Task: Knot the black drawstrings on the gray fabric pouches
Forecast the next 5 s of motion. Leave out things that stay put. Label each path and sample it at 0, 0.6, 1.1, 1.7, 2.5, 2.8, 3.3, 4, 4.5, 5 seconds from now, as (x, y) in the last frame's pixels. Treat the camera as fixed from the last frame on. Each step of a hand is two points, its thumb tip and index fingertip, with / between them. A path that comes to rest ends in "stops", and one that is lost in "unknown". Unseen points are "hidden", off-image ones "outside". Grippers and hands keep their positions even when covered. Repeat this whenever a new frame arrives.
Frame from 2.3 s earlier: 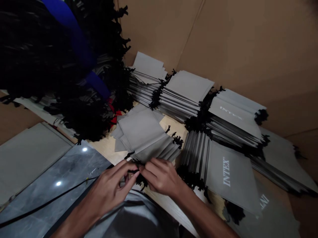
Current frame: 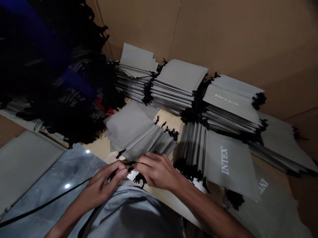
left hand: (126, 169)/(121, 180) (130, 163)/(129, 168) (128, 174)/(131, 174) (130, 174)/(136, 169) (139, 175)/(139, 174) (139, 175)/(143, 179) (143, 173)/(145, 168) (147, 175)/(146, 173) (145, 180)/(146, 180) (140, 182)/(145, 182)
right hand: (139, 166)/(136, 170) (139, 165)/(138, 157) (150, 193)/(154, 168) (156, 175)/(150, 169) (148, 181)/(142, 176) (146, 179)/(143, 177) (149, 177)/(147, 177) (152, 179)/(151, 176) (154, 185)/(151, 183) (156, 184)/(151, 183)

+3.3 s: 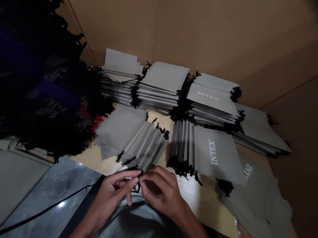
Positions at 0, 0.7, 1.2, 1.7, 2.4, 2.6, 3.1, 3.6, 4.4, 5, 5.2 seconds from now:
fanned stack of gray drawstring pouches: (145, 145) (146, 147) (146, 149) (145, 148) (145, 148) (145, 148) (145, 147) (144, 144) (142, 145) (139, 144) (138, 143)
left hand: (136, 178)/(139, 172) (141, 179)/(140, 177) (140, 185)/(141, 184) (134, 187)/(140, 186) (130, 189)/(138, 188) (129, 190)/(137, 189) (133, 191)/(139, 186) (137, 174)/(135, 176) (133, 182)/(134, 173) (128, 180)/(128, 175) (124, 180)/(125, 174)
right hand: (143, 181)/(140, 181) (146, 183)/(144, 180) (148, 188)/(144, 187) (150, 187)/(144, 187) (149, 189)/(143, 188) (149, 190)/(143, 188) (146, 188)/(141, 184) (139, 181)/(138, 178) (144, 183)/(142, 182) (129, 178)/(130, 172) (130, 174)/(128, 173)

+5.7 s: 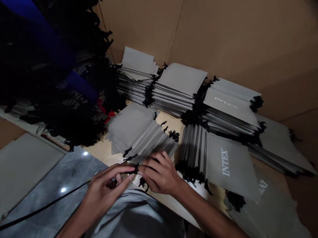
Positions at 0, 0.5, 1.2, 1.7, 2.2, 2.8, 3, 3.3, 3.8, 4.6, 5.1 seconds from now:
fanned stack of gray drawstring pouches: (151, 141) (151, 141) (152, 140) (152, 140) (152, 139) (152, 139) (153, 139) (153, 139) (153, 140) (159, 146) (159, 144)
left hand: (131, 176)/(133, 170) (134, 173)/(127, 175) (138, 177)/(133, 167) (134, 174)/(136, 170) (134, 172)/(136, 169) (133, 173)/(128, 188) (131, 170)/(125, 186) (128, 169)/(121, 186) (131, 172)/(126, 190) (158, 160)/(159, 152) (154, 155)/(156, 150)
right hand: (143, 171)/(139, 169) (142, 171)/(141, 169) (144, 170)/(142, 168) (145, 170)/(140, 170) (141, 170)/(141, 168) (141, 170)/(138, 166) (145, 169)/(138, 168) (148, 169)/(139, 168) (145, 172)/(140, 164) (167, 172)/(159, 170) (166, 169)/(161, 161)

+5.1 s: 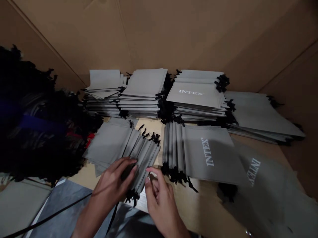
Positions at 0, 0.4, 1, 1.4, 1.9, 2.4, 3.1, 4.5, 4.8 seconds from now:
fanned stack of gray drawstring pouches: (138, 155) (139, 158) (138, 158) (137, 158) (134, 157) (129, 159) (126, 161) (130, 160) (131, 157)
left hand: (134, 168)/(137, 162) (120, 164)/(129, 159) (130, 172)/(130, 171) (126, 170)/(129, 171) (119, 172)/(127, 164) (100, 183)/(107, 182) (104, 197)/(108, 189) (123, 185)/(128, 195) (125, 183)/(128, 196)
right hand: (147, 180)/(144, 172) (146, 183)/(140, 178) (145, 186)/(137, 181) (141, 183)/(130, 174) (128, 173)/(127, 172) (131, 177)/(127, 177) (129, 179)/(119, 180) (131, 185)/(126, 186) (131, 189)/(125, 189)

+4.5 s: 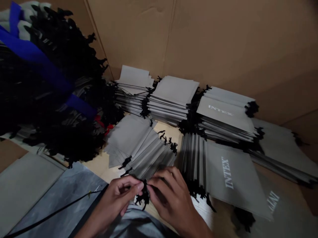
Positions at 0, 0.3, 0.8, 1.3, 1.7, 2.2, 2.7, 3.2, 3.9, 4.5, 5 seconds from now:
left hand: (144, 182)/(142, 193) (145, 180)/(142, 194) (151, 182)/(146, 192) (143, 191)/(141, 188) (143, 194)/(142, 188) (140, 198)/(138, 196) (148, 194)/(133, 187) (144, 192)/(144, 186) (133, 188)/(136, 179) (131, 189)/(131, 186) (134, 187)/(132, 182)
right hand: (152, 185)/(148, 184) (151, 188)/(147, 186) (153, 187)/(152, 187) (156, 192)/(153, 190) (155, 196)/(152, 194) (155, 201)/(151, 196) (154, 199)/(152, 195) (150, 194)/(147, 190) (144, 183)/(137, 180) (140, 186)/(136, 187) (140, 184)/(135, 181)

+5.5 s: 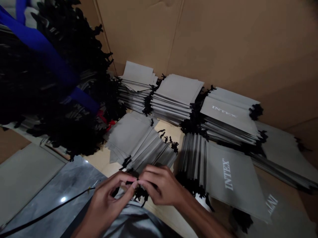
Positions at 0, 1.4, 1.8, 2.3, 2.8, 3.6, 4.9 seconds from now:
left hand: (134, 184)/(134, 184) (138, 169)/(136, 170) (134, 173)/(134, 169) (130, 175)/(143, 176) (134, 187)/(134, 173) (135, 189)/(137, 187) (141, 190)/(143, 183)
right hand: (141, 183)/(141, 189) (143, 171)/(142, 178) (147, 181)/(141, 166) (149, 186)/(141, 182) (151, 189)/(144, 184) (142, 187)/(136, 185) (146, 192)/(143, 190)

